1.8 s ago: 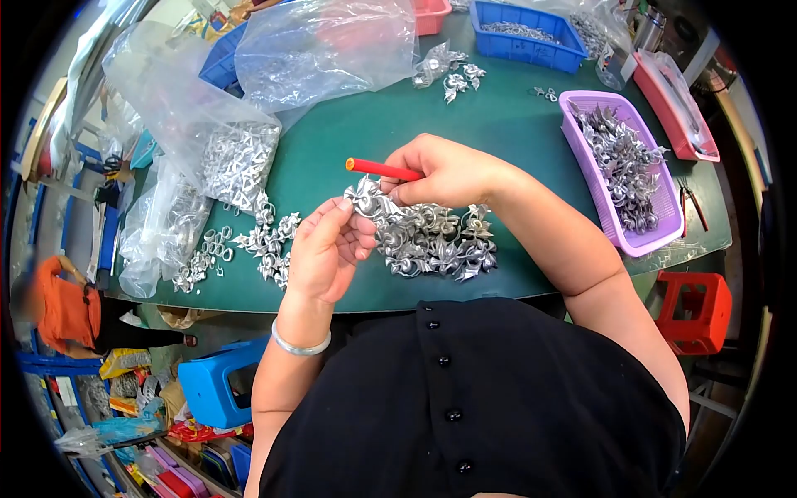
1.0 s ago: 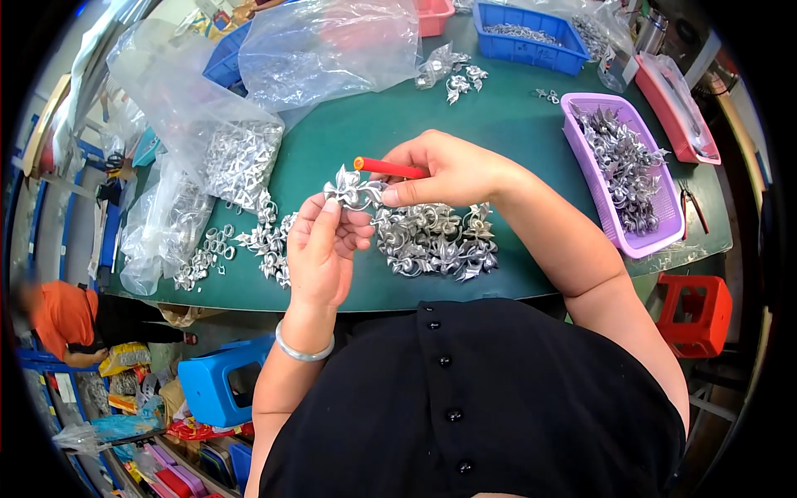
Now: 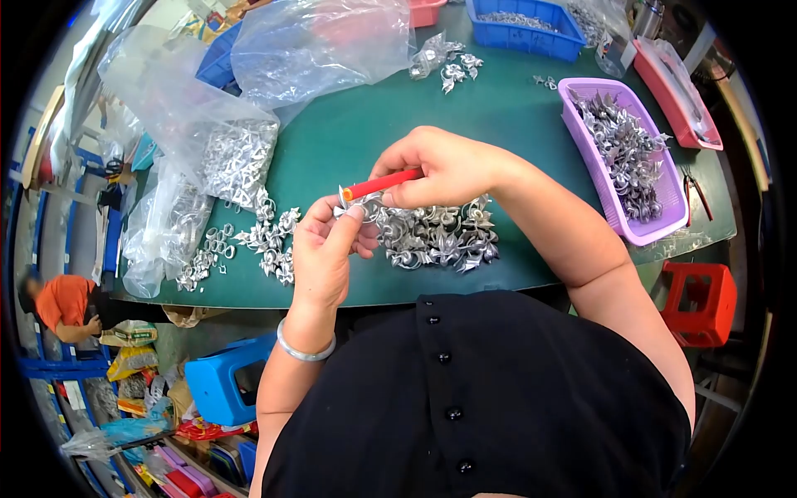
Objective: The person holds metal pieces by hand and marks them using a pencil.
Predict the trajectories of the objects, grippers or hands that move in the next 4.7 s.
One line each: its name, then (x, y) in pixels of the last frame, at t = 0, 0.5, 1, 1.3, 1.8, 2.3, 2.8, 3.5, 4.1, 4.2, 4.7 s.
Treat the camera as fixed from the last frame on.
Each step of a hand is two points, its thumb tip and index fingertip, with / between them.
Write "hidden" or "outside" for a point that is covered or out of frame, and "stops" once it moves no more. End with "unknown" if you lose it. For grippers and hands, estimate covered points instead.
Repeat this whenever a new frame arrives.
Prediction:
red pencil: (384, 183) (383, 181) (384, 167) (384, 162) (384, 145) (386, 152) (385, 161) (381, 219) (393, 172) (394, 163) (393, 153)
silver flower-shaped metal piece: (361, 208) (368, 208) (369, 209) (368, 209) (348, 208) (350, 208) (355, 210) (352, 233) (359, 213) (358, 209) (360, 203)
left hand: (356, 207)/(358, 199) (357, 210)/(363, 208) (341, 210)/(362, 215) (340, 212)/(362, 214) (328, 212)/(348, 211) (330, 211)/(348, 210) (334, 215)/(351, 204) (330, 225)/(348, 203) (329, 223)/(347, 199) (331, 224)/(345, 198) (351, 227)/(344, 191)
right hand: (388, 202)/(383, 192) (389, 204)/(393, 199) (387, 194)/(390, 199) (381, 190)/(388, 197) (377, 177)/(389, 189) (383, 184)/(383, 188) (384, 194)/(380, 195) (389, 236)/(380, 226) (390, 188)/(396, 186) (391, 183)/(396, 181) (391, 177)/(393, 176)

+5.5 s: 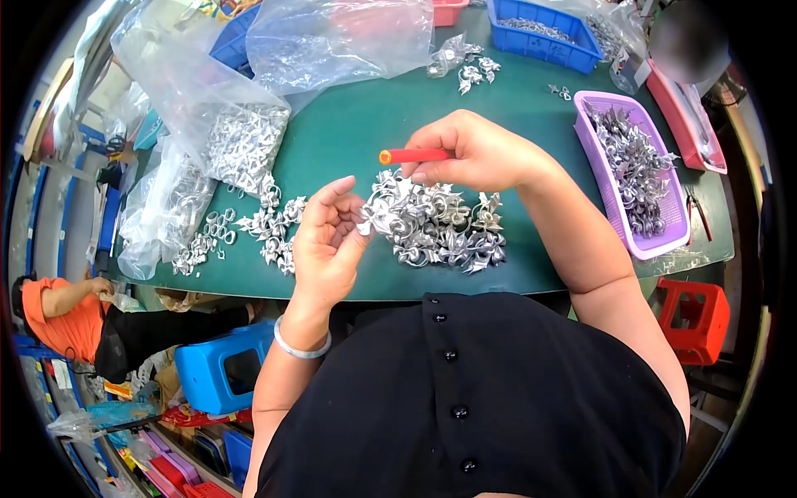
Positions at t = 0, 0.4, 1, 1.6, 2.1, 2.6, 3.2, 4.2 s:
red pencil: (418, 156) (420, 159) (424, 141) (445, 154) (438, 124) (431, 128) (453, 81) (462, 91)
silver flower-shaped metal piece: (387, 207) (393, 207) (398, 205) (395, 208) (400, 203) (407, 197) hidden hidden
silver flower-shaped metal piece: (470, 77) (470, 77) (470, 77) (470, 77) (470, 77) (470, 77) (470, 77) (431, 108)
left hand: (371, 225)/(352, 179) (372, 230)/(356, 183) (371, 228)/(370, 201) (367, 230)/(361, 222) (379, 222)/(347, 195) (384, 211)/(371, 170) (388, 226)/(398, 205) (370, 208)/(367, 181)
right hand: (416, 179)/(412, 175) (423, 182)/(419, 176) (424, 178)/(419, 174) (427, 183)/(422, 177) (424, 172)/(422, 168) (425, 172)/(420, 171) (458, 107)/(462, 105) (452, 116)/(456, 118)

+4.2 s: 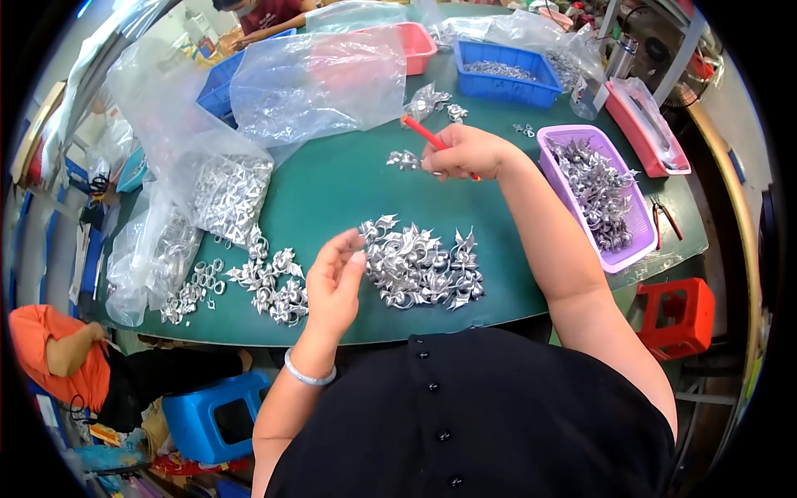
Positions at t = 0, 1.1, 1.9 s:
red pencil: (436, 143) (406, 179) (394, 185)
silver flower-shaped metal piece: (408, 162) (384, 222) (375, 222)
left hand: (359, 257)/(354, 232) (362, 241)/(357, 213) (354, 240)/(353, 212)
right hand: (428, 167)/(431, 169) (411, 220)/(396, 212) (400, 228)/(387, 214)

